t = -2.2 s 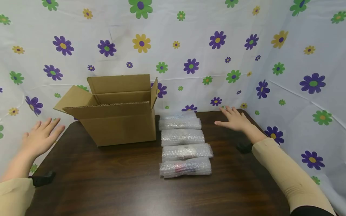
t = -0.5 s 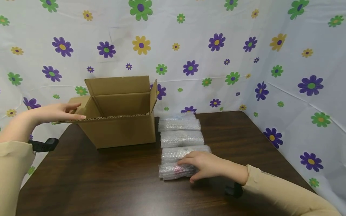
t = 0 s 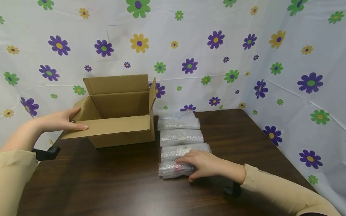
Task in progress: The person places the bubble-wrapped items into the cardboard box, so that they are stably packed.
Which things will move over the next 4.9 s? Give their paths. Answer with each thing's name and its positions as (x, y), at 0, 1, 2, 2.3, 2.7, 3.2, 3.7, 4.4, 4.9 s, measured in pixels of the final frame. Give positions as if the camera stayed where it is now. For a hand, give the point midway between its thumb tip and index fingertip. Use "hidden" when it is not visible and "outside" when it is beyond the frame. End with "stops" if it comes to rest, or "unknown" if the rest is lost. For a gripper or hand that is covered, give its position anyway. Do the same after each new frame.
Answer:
bubble-wrapped pink and blue item: (184, 169) (182, 168) (183, 140) (182, 135) (171, 122) (148, 104) (123, 99) (112, 99) (113, 102)
right hand: (181, 172) (179, 170) (181, 141) (178, 134) (167, 120) (144, 101) (120, 97) (107, 97) (110, 100)

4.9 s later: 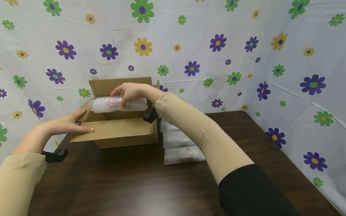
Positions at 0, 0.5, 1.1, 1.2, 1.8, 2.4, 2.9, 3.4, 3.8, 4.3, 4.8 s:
bubble-wrapped pink and blue item: (118, 104) (119, 108) (120, 111) (120, 112) (122, 112) (122, 114) hidden hidden hidden hidden hidden
right hand: (114, 102) (116, 106) (116, 110) (116, 110) (118, 111) (118, 113) (117, 113) (118, 107) (139, 114) (170, 129) (181, 150)

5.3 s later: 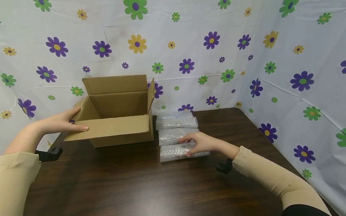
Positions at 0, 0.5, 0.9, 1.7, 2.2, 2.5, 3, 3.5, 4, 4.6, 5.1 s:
bubble-wrapped item with dark markings: (185, 151) (185, 151) (185, 152) (185, 152) (185, 151) (185, 150) (183, 147) (184, 143) (184, 139) (184, 132) (181, 121)
right hand: (182, 149) (182, 152) (182, 153) (182, 154) (182, 153) (182, 152) (181, 148) (181, 145) (181, 140) (182, 130) (178, 121)

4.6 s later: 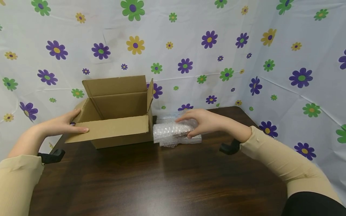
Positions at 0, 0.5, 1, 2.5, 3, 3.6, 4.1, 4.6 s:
bubble-wrapped item with dark markings: (183, 131) (180, 120) (167, 119) (113, 100) (112, 94) (113, 94) (113, 97) (116, 100)
right hand: (181, 130) (177, 120) (164, 117) (112, 98) (110, 93) (111, 93) (112, 96) (115, 98)

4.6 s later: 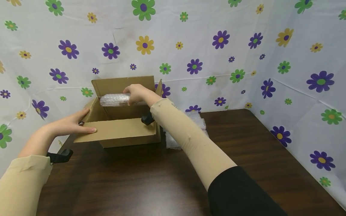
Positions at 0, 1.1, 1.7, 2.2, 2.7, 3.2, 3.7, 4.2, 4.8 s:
right hand: (123, 98) (126, 99) (119, 94) (129, 96) (170, 118) (186, 126) (188, 128) (187, 131) (185, 135)

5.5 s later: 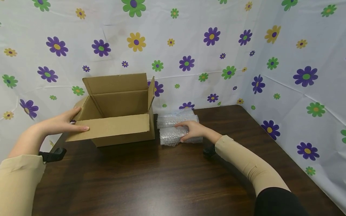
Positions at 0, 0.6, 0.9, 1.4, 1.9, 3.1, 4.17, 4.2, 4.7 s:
thick white bubble-wrapped item: (181, 135) (182, 135) (182, 135) (182, 131) (185, 127) (180, 122) (151, 94) (150, 93) (127, 86)

